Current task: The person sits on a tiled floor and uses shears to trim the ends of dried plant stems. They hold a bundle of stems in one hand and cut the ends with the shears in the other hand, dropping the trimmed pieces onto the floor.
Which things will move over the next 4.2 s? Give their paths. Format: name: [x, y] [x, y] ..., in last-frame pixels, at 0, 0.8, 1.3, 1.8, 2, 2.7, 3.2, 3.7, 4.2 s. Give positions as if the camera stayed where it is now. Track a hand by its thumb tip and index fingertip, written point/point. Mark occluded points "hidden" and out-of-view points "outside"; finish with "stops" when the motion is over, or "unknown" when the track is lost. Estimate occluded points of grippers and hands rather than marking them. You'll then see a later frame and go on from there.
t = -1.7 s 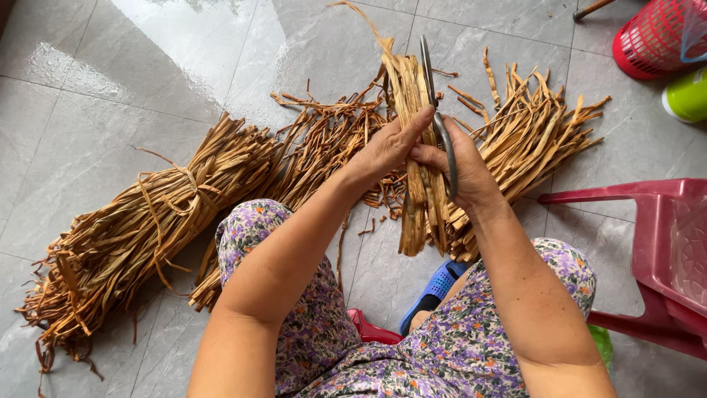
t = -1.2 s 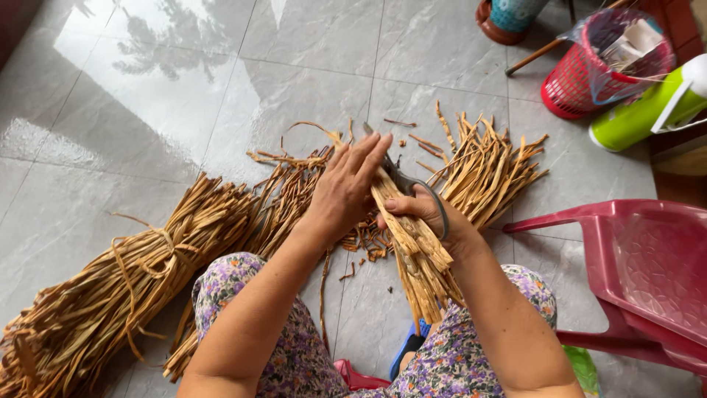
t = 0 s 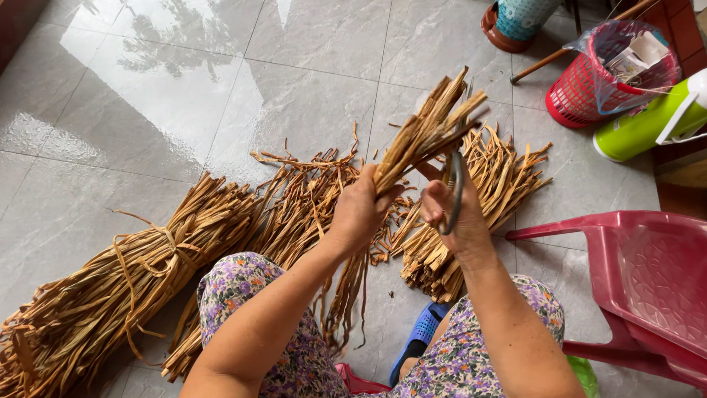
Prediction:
metal shears: [455, 171] [467, 163] [469, 160] [470, 155] [466, 160] [454, 159] [453, 158] [439, 159] [443, 160]
handful of dried stems: [387, 177] [417, 189] [418, 191] [418, 189] [420, 189] [411, 186] [409, 185] stops
left hand: [399, 186]/[382, 180] [403, 189]/[415, 197] [404, 192]/[408, 194] [404, 194]/[404, 198] [408, 199]/[407, 201] [396, 184]/[402, 182] [402, 186]/[407, 179] [398, 181]/[406, 174] [402, 189]/[409, 172]
right hand: [433, 183]/[434, 147] [437, 170]/[436, 164] [434, 170]/[438, 156] [430, 168]/[441, 152] [430, 168]/[441, 151] [411, 180]/[434, 145] [414, 182]/[428, 152] [408, 194]/[417, 152] [408, 185]/[421, 156]

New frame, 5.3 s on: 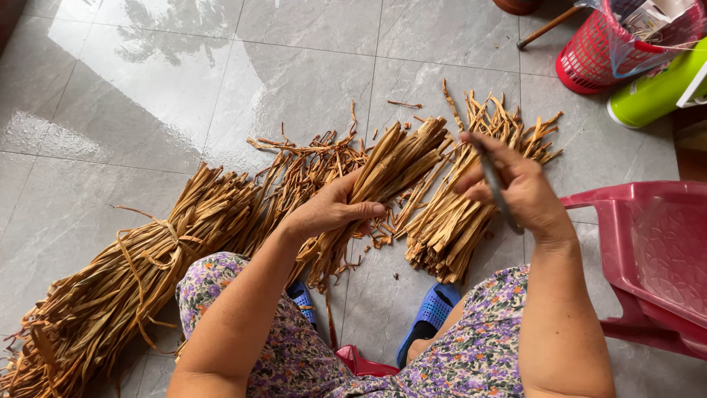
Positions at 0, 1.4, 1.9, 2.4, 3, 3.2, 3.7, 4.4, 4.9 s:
metal shears: [482, 157] [456, 143] [479, 139] [451, 166] [424, 174] [424, 174] [437, 172] [430, 173] [429, 175]
handful of dried stems: [365, 197] [365, 209] [359, 204] [337, 190] stops
left hand: [382, 209]/[388, 180] [382, 212]/[398, 207] [379, 195]/[393, 190] [361, 169]/[361, 169] [367, 181]/[369, 178] [365, 176]/[367, 176] [351, 159]/[355, 150] [358, 170]/[365, 170] [357, 171]/[363, 175]
right hand: [464, 200]/[462, 142] [425, 183]/[449, 132] [438, 181]/[455, 139] [440, 202]/[431, 158] [415, 218]/[417, 178] [413, 210]/[417, 184] [420, 208]/[421, 170] [419, 207]/[421, 177] [419, 211]/[420, 181]

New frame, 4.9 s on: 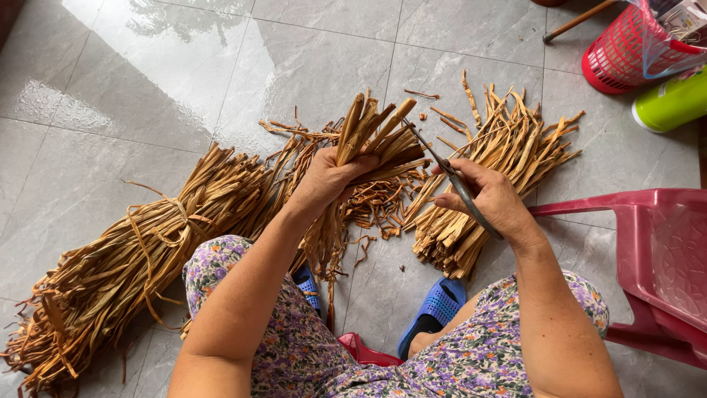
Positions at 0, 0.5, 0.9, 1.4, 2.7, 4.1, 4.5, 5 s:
metal shears: [446, 167] [440, 166] [444, 170] [450, 165] [438, 164] [482, 125] [459, 167] [479, 132]
handful of dried stems: [349, 177] [345, 177] [345, 177] [344, 181] [353, 175] [386, 196] [380, 207] [378, 196]
left hand: [373, 159]/[378, 163] [368, 153]/[372, 162] [373, 160]/[379, 152] [365, 150]/[371, 154] [378, 155]/[377, 156] [411, 194]/[414, 178] [408, 215]/[410, 205] [403, 195]/[402, 195]
right hand: [434, 203]/[436, 173] [433, 200]/[431, 175] [435, 206]/[434, 179] [440, 191]/[438, 173] [420, 200]/[429, 165] [436, 163]/[451, 135] [470, 193]/[468, 151] [465, 161]/[458, 132]

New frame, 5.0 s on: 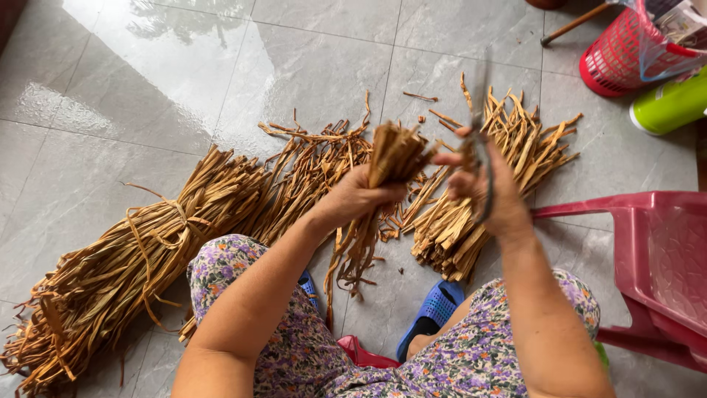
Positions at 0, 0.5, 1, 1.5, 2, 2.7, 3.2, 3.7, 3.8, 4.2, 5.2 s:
metal shears: [478, 133] [462, 130] [490, 189] [387, 260] [389, 244] [412, 181] [420, 182] [425, 178] [430, 170] [462, 175] [423, 188]
handful of dried stems: [379, 197] [409, 195] [416, 188] [326, 171] [317, 170] [349, 185] [350, 180] [359, 184] [357, 182] [339, 174] [300, 166]
left hand: [404, 196]/[402, 196] [426, 210]/[418, 188] [393, 154]/[424, 162] [322, 112]/[330, 105] [325, 123]/[338, 116] [363, 152]/[378, 175] [372, 157]/[380, 179] [387, 177]/[382, 191] [383, 172]/[383, 186] [358, 162]/[354, 186] [319, 140]/[335, 142]
right hand: [464, 162]/[457, 134] [423, 176]/[440, 140] [427, 208]/[455, 184] [374, 286]/[369, 269] [399, 286]/[387, 245] [412, 228]/[425, 181] [415, 222]/[426, 184] [419, 219]/[430, 178] [426, 214]/[432, 176] [460, 197]/[448, 173] [435, 214]/[411, 194]

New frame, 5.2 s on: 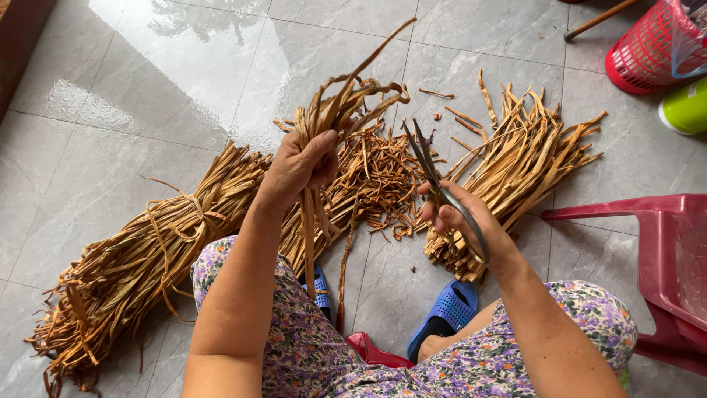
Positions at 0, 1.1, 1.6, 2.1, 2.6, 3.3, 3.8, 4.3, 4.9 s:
metal shears: [434, 184] [401, 179] [384, 218] [426, 186] [441, 168] [421, 193] [415, 191] [410, 193] [425, 188]
handful of dried stems: [312, 160] [368, 179] [364, 186] [324, 155] [329, 172] [323, 162] [332, 164] [333, 167] [324, 165]
left hand: [331, 135]/[347, 138] [369, 140]/[380, 152] [373, 140]/[376, 143] [349, 154]/[354, 152] [353, 179]/[352, 181] [348, 152]/[352, 162] [358, 157]/[366, 164] [355, 157]/[358, 166] [345, 150]/[349, 162]
right hand: [446, 209]/[421, 190] [378, 215]/[391, 181] [359, 235]/[369, 214] [416, 200]/[410, 187] [447, 189]/[424, 174] [421, 232]/[424, 192] [415, 229]/[421, 191] [408, 234]/[418, 193] [425, 218]/[417, 197]

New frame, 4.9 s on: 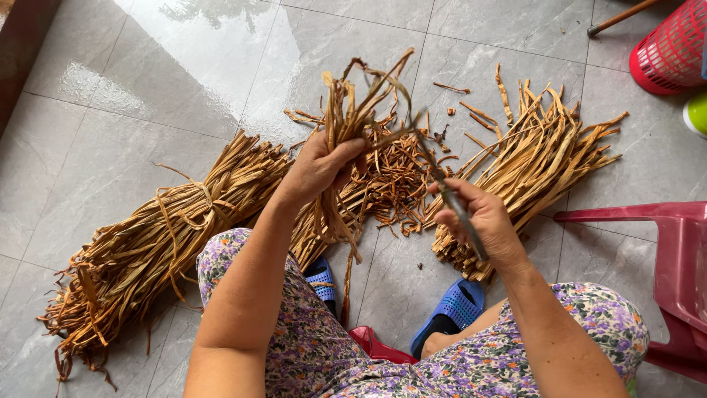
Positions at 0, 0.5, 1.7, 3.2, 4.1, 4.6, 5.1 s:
metal shears: [441, 182] [437, 180] [442, 189] [440, 188] [437, 191] [452, 185] [416, 201]
handful of dried stems: [337, 155] [331, 157] [327, 163] [337, 180] [337, 187] [292, 160] [304, 170]
left hand: [359, 140]/[363, 152] [356, 144]/[360, 161] [349, 172]/[355, 162] [353, 197]/[372, 178] [353, 205]/[375, 186] [303, 163]/[307, 171] [319, 178]/[329, 178]
right hand: [439, 213]/[431, 190] [444, 199]/[425, 193] [448, 219]/[434, 205] [442, 215]/[430, 202] [446, 213]/[428, 208] [470, 206]/[435, 200] [439, 216]/[399, 212]

